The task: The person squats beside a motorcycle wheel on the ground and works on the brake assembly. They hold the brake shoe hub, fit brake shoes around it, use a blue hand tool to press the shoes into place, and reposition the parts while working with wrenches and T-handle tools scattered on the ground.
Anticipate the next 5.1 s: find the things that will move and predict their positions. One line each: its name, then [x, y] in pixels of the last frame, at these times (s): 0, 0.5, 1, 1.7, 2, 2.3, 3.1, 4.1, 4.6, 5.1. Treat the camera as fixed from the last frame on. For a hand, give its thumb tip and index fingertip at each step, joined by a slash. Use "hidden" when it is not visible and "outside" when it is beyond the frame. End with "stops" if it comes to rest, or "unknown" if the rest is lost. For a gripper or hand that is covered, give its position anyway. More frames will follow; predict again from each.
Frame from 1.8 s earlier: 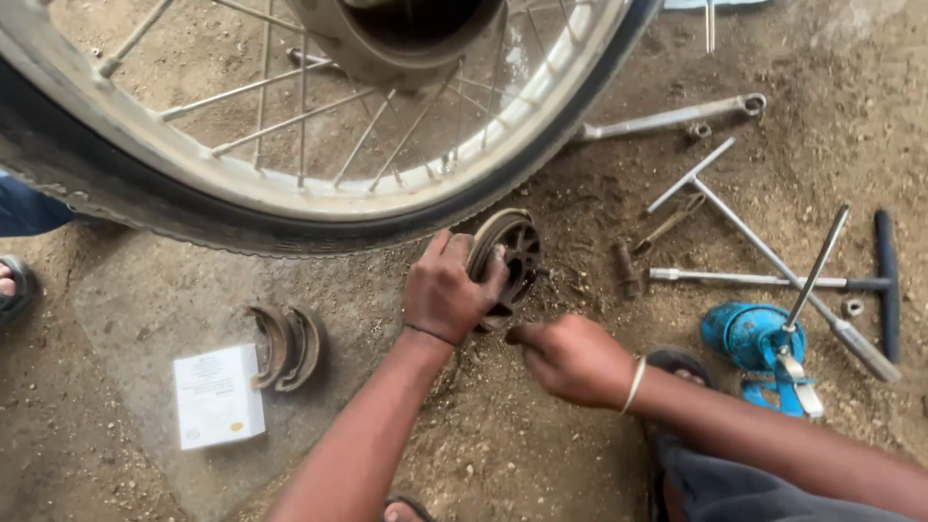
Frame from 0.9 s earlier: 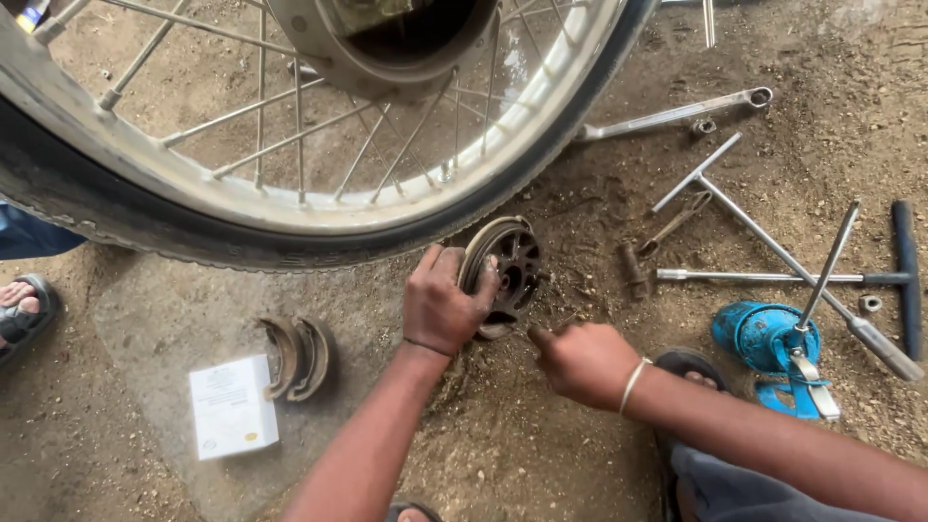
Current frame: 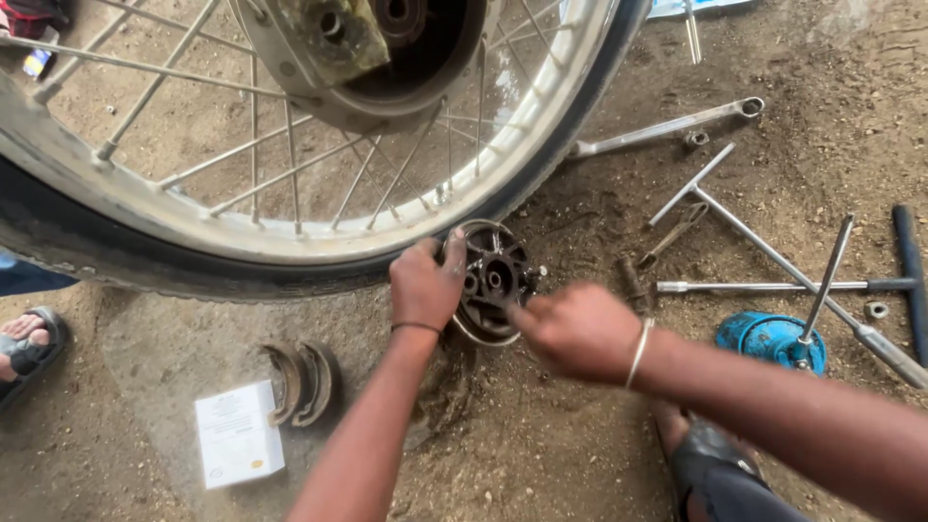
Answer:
round metal brake backing plate: [489, 281] [492, 265] [498, 269] [505, 269] [506, 267] [499, 269] [510, 263] [501, 274] [504, 324] [524, 328]
thin metal scraping rod: [503, 302] hidden hidden hidden hidden [504, 295] [512, 296] [523, 308] [511, 351] [556, 369]
left hand: [456, 229]/[445, 263] [475, 204]/[467, 232] [493, 205]/[475, 235] [503, 202]/[484, 234] [490, 196]/[479, 227] [475, 208]/[466, 243] [487, 213]/[477, 241] [469, 222]/[467, 251] [458, 315]/[479, 339] [498, 340]/[513, 362]
right hand: [526, 312]/[509, 304] [535, 298]/[548, 294] [544, 275]/[535, 263] [558, 289]/[543, 272] [553, 308]/[537, 295] [532, 323]/[517, 305] [537, 324]/[521, 305] [558, 342]/[542, 320] [569, 393]/[534, 352] [616, 408]/[573, 362]

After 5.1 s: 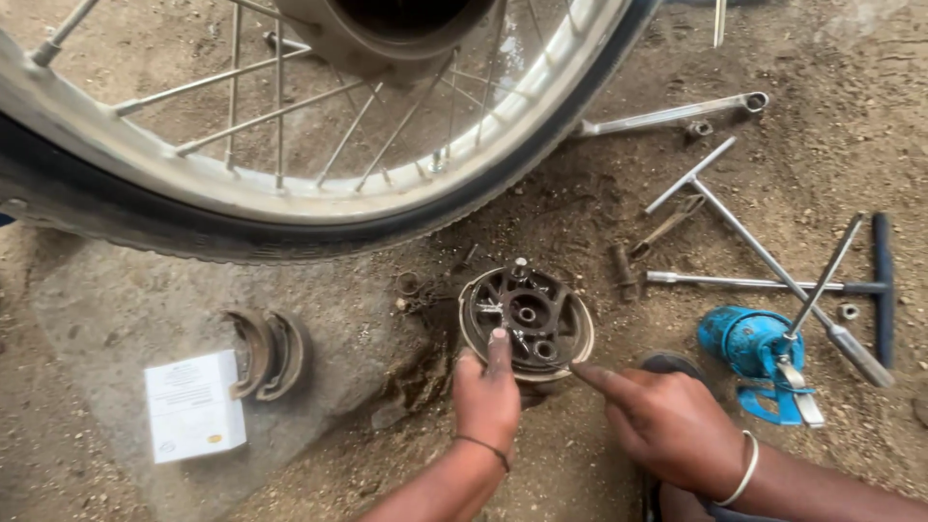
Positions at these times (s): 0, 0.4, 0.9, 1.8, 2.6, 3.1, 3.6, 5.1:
thin metal scraping rod: [555, 364] [559, 381] [580, 327] [541, 354] [565, 310] [551, 348] hidden [561, 311]
left hand: [497, 331]/[510, 354] [478, 333]/[497, 361] [480, 331]/[502, 355] [467, 343]/[488, 365] [466, 344]/[487, 363] [469, 347]/[479, 360] stops
right hand: [614, 408]/[574, 358] [623, 414]/[585, 371] [618, 370]/[590, 331] [592, 378]/[555, 341] [608, 359]/[581, 322] [582, 365]/[560, 335] [592, 364]/[579, 347] [585, 352]/[559, 323]

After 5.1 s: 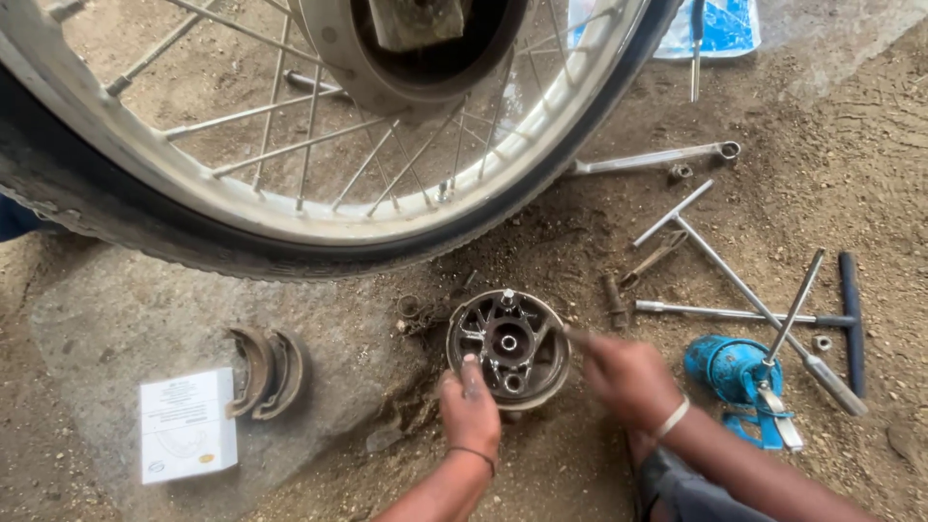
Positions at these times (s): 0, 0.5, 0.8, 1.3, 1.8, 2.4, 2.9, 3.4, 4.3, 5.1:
round metal brake backing plate: [508, 347] [500, 347] [493, 346] [489, 351] [501, 354] [510, 351] [509, 350] [509, 346] [507, 348] [501, 345]
thin metal scraping rod: [555, 328] [536, 339] [528, 346] [513, 382] [512, 337] [508, 323] [491, 347] [502, 316] [512, 321] [527, 363]
left hand: [465, 357]/[469, 373] [456, 341]/[457, 358] [447, 335]/[445, 352] [444, 335]/[423, 340] [462, 343]/[466, 372] [474, 353]/[478, 378] [462, 348]/[467, 360] [464, 345]/[475, 361] [457, 337]/[479, 358] [451, 330]/[468, 359]
right hand: [578, 367]/[553, 339] [570, 348]/[544, 331] [564, 351]/[537, 340] [560, 380]/[532, 378] [551, 364]/[531, 343] [540, 358]/[513, 333] [533, 368]/[506, 346] [537, 345]/[509, 328] [547, 356]/[516, 340] [574, 392]/[542, 372]

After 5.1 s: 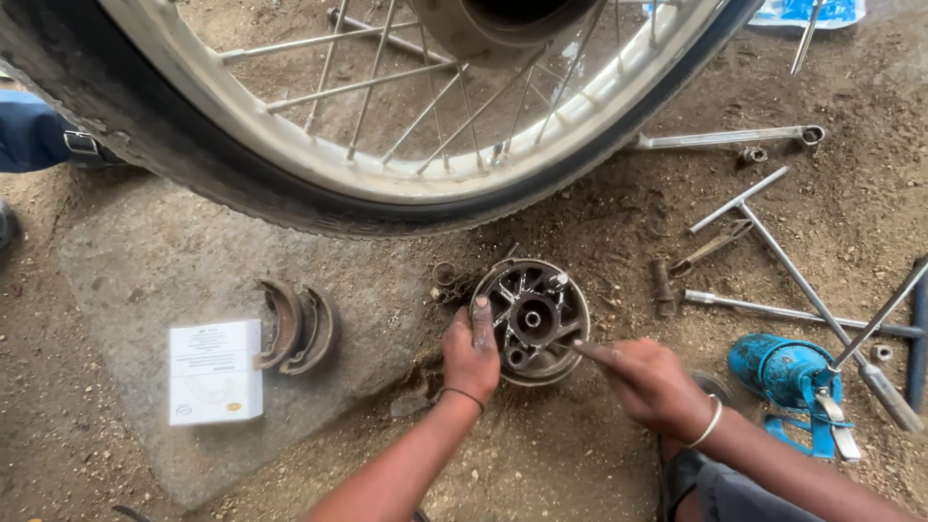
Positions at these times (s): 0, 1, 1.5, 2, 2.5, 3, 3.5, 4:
round metal brake backing plate: [531, 320] [548, 324] [548, 325] [552, 325] [542, 327] [531, 324] [528, 305] [557, 306]
thin metal scraping rod: [558, 341] [554, 358] [556, 363] [560, 379] [542, 376] [529, 374] [548, 351] [598, 349]
left hand: [483, 300]/[494, 332] [516, 308]/[518, 337] [521, 307]/[521, 333] [525, 308]/[524, 338] [515, 305]/[512, 332] [495, 304]/[498, 334] [504, 332]/[515, 351] [546, 342]/[544, 346]
right hand: [604, 374]/[574, 351] [599, 389]/[572, 366] [596, 397]/[571, 365] [600, 415]/[580, 385] [584, 416]/[560, 383] [574, 407]/[548, 382] [591, 402]/[575, 370] [626, 392]/[619, 363]

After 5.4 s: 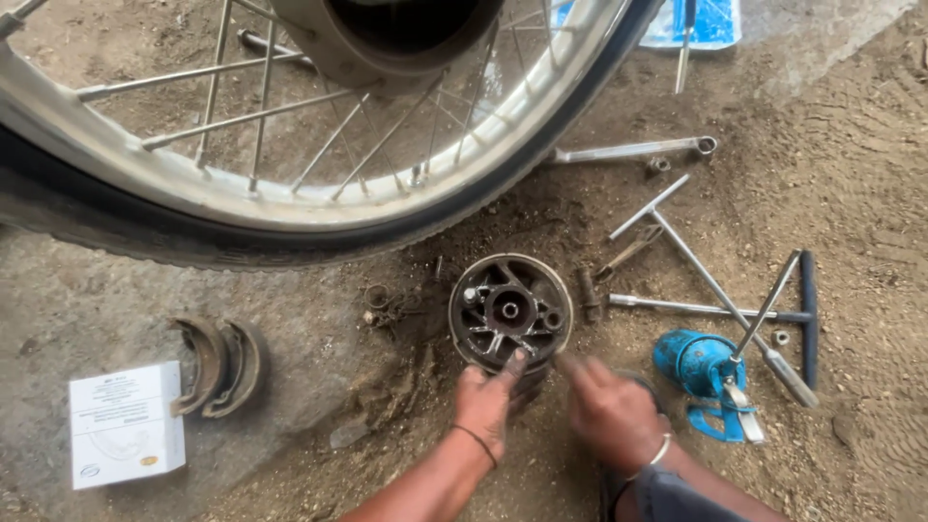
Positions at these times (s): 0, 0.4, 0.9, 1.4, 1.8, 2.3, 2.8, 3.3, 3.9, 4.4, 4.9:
round metal brake backing plate: [510, 312] [505, 306] [507, 301] [481, 331] [277, 397] [315, 387] [311, 375] [264, 387] [285, 382] stops
left hand: [520, 353]/[516, 358] [507, 349]/[507, 350] [509, 339]/[504, 333] [458, 365]/[448, 360] [260, 425]/[222, 424] [312, 434]/[304, 421] [340, 437]/[332, 352] [318, 441]/[291, 376] [348, 419]/[307, 361] [354, 417]/[306, 363] [355, 412]/[309, 357]
right hand: [576, 385]/[564, 352] [569, 395]/[553, 354] [572, 422]/[548, 377] [608, 370]/[596, 344] [560, 386]/[548, 362] [545, 408]/[524, 384] [541, 401]/[523, 378] [551, 393]/[535, 370] [550, 397]/[534, 374] [553, 396]/[538, 374] [557, 398]/[541, 376]

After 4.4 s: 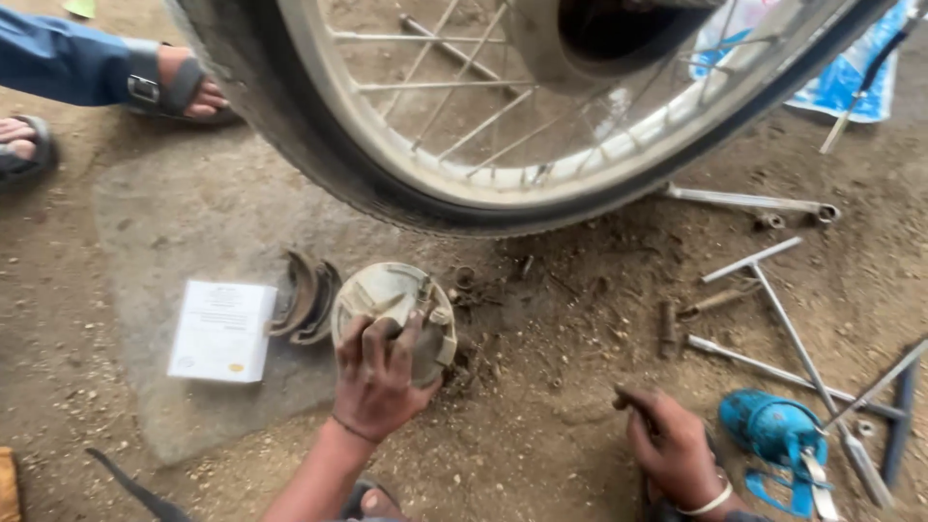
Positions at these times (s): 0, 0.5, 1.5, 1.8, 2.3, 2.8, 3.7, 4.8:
round metal brake backing plate: [394, 322] [392, 327] [441, 375] [507, 373] [558, 350] [572, 318] [570, 254] [567, 240]
blue oil can with long spout: [779, 431] [779, 431] [779, 431] [779, 431] [779, 431] [779, 431] [751, 394] [616, 396]
left hand: [438, 381]/[416, 319] [438, 378]/[418, 314] [422, 391]/[432, 336] [471, 325]/[488, 325] [528, 328]/[515, 317] [544, 345]/[540, 310] [537, 271]/[519, 235] [543, 252]/[523, 231]
right hand: [631, 414]/[621, 388] [637, 416]/[627, 391] [648, 329]/[649, 307] [642, 337]/[624, 316] [596, 355]/[577, 346] [595, 351]/[583, 336] [764, 442]/[784, 417] [669, 406]/[651, 413]

